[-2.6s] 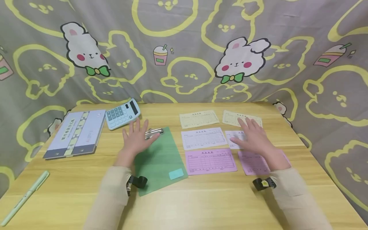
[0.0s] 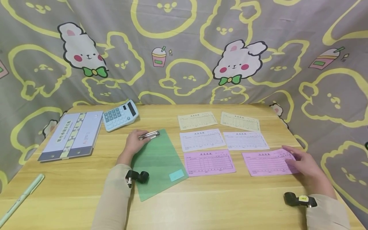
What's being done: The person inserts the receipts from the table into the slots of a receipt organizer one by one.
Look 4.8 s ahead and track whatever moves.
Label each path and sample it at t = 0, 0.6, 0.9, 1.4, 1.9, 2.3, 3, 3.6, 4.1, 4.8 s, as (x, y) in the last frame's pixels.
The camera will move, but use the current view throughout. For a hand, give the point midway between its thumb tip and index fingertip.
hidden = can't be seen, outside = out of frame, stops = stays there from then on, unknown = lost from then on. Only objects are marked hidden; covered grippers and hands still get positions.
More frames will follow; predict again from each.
pink receipt: (271, 162) (277, 155) (264, 140) (214, 135) (172, 145) (156, 149) (146, 150) (144, 149) (144, 148) (141, 146)
left hand: (148, 136) (147, 137) (146, 137) (144, 137) (141, 137) stops
right hand: (286, 154) (300, 152) (290, 140) (234, 129) (191, 134) (175, 139) (163, 143) (162, 141) (161, 140) (159, 138)

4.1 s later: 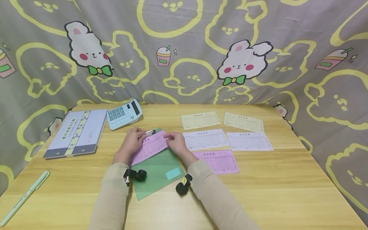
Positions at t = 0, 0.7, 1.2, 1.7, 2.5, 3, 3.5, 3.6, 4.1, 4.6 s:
right hand: (165, 140) (162, 137) (163, 137) (182, 132) (231, 146) (232, 156) (230, 158) (230, 158) (230, 161) (232, 153)

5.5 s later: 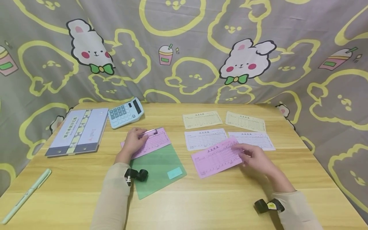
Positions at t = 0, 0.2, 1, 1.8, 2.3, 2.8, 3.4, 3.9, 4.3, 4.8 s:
pink receipt: (217, 157) (217, 154) (177, 148) (158, 151) (151, 150) (148, 148) (148, 147) (148, 147) stops
right hand: (237, 153) (237, 149) (197, 143) (177, 145) (168, 144) (166, 143) (166, 142) (166, 142) (166, 142) (165, 139)

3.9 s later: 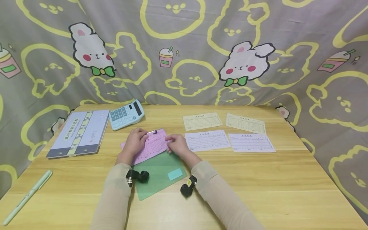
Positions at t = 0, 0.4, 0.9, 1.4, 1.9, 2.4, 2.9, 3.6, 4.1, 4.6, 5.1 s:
right hand: (166, 144) (166, 143) (165, 140) (165, 140) (165, 140) (165, 140) (165, 140) (170, 141) (206, 139) (250, 137) (269, 137)

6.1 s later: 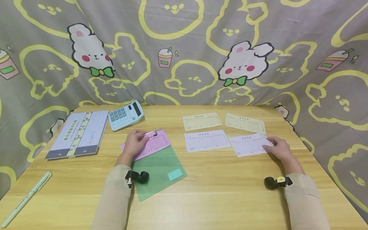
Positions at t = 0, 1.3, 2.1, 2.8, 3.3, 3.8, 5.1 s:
white receipt: (251, 145) (255, 150) (252, 153) (244, 142) (200, 141) (171, 147) (149, 149)
right hand: (267, 142) (272, 146) (269, 152) (265, 138) (220, 136) (190, 140) (166, 145)

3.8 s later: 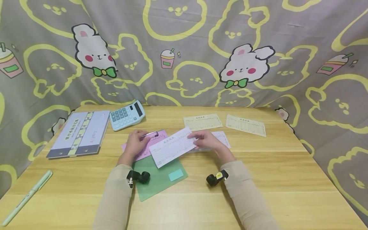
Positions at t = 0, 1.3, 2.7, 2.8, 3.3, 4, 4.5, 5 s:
white receipt: (173, 148) (151, 149) (146, 146) stops
right hand: (191, 141) (167, 145) (164, 142) (164, 142) (164, 141) (176, 136) (208, 133) (224, 132)

